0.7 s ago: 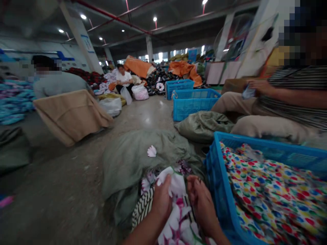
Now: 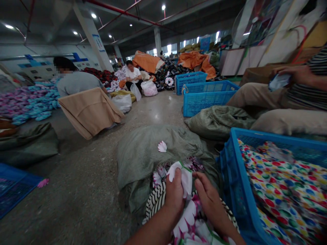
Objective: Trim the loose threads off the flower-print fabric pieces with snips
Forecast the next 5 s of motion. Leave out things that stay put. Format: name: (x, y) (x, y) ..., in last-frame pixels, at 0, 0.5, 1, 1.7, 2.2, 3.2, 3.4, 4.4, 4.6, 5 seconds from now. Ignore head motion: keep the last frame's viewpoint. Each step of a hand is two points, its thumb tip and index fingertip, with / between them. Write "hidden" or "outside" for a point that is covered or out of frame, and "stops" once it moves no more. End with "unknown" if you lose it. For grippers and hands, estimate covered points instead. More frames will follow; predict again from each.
white and pink flower-print fabric piece: (182, 179) (182, 176) (183, 176) (185, 177) (186, 179) (195, 186) (191, 180) (190, 183) (189, 181) (189, 179)
small dark thread snips: hidden hidden hidden hidden hidden (215, 176) (220, 183) hidden hidden hidden
left hand: (177, 168)/(180, 167) (179, 167)/(180, 165) (182, 167)/(184, 165) (185, 170)/(183, 169) (184, 172)/(186, 173) (193, 174)/(190, 174) (188, 169)/(187, 171) (189, 173)/(190, 171) (188, 172)/(190, 173) (187, 175)/(189, 177)
right hand: (196, 180)/(190, 176) (192, 179)/(189, 178) (194, 180)/(189, 181) (193, 181)/(192, 177) (201, 180)/(200, 177) (203, 174)/(202, 177) (203, 176)/(202, 176) unknown

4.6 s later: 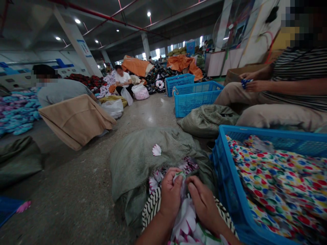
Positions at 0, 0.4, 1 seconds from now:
left hand: (181, 175)/(183, 175) (180, 178)/(183, 180) (182, 180)/(186, 183)

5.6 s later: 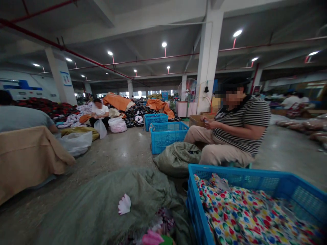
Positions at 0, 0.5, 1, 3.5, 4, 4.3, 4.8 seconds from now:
white and pink flower-print fabric piece: (124, 204) (124, 204) (124, 204) hidden (126, 202) (128, 194) (144, 227)

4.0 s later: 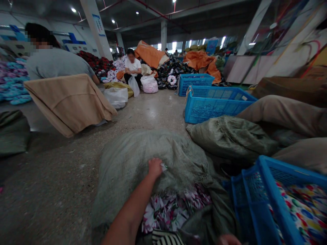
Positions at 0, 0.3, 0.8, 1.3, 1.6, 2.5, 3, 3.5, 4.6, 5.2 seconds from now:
white and pink flower-print fabric piece: (163, 167) (171, 165) (217, 243) outside outside outside outside outside outside outside
left hand: (164, 164)/(162, 163) (171, 162)/(169, 162) outside outside outside outside outside outside outside outside

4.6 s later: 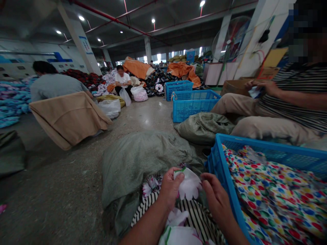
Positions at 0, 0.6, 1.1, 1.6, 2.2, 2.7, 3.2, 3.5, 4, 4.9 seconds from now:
white and pink flower-print fabric piece: (189, 184) (185, 186) (185, 188) (185, 188) (190, 188) (186, 182) (194, 182) (197, 187) (192, 185) (187, 179)
small dark thread snips: hidden hidden hidden hidden hidden (201, 178) (211, 179) (208, 178) (203, 175) (206, 182)
left hand: (185, 174)/(182, 173) (186, 176)/(186, 178) (186, 176)/(186, 179) (188, 177)/(187, 182) (189, 178)/(188, 181) (183, 171)/(183, 172) (184, 174)/(183, 177) (196, 186)/(189, 180) (191, 180)/(190, 185) (184, 173)/(182, 175)
right hand: (201, 180)/(198, 177) (193, 185)/(190, 180) (192, 185)/(189, 180) (192, 183)/(189, 178) (207, 174)/(200, 176) (194, 179)/(195, 185) (202, 176)/(202, 178) (196, 179)/(198, 180) (195, 176)/(198, 183) (203, 169)/(199, 175)

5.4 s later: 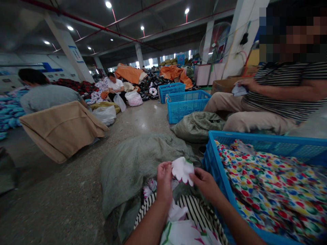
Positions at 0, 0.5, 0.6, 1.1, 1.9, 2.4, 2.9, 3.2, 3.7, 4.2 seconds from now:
white and pink flower-print fabric piece: (182, 170) (187, 183) (188, 182) (183, 184) (182, 182) (185, 182) (181, 179) (182, 180) (183, 175) (186, 176)
small dark thread snips: hidden hidden hidden hidden hidden hidden (189, 172) (191, 174) (195, 172) (203, 173)
left hand: (171, 165)/(169, 163) (187, 178)/(187, 173) (190, 180)/(189, 174) (180, 171)/(181, 173) (182, 177)/(184, 178) (176, 169)/(178, 174) (176, 167)/(176, 172) (175, 166)/(175, 170) (185, 172)/(186, 171) (178, 170)/(179, 170)
right hand: (188, 174)/(191, 178) (191, 176)/(190, 175) (189, 177)/(189, 176) (189, 175)/(186, 185) (184, 176)/(182, 182) (198, 167)/(194, 174) (185, 173)/(184, 180) (183, 174)/(183, 180) (187, 173)/(189, 177) (195, 169)/(198, 180)

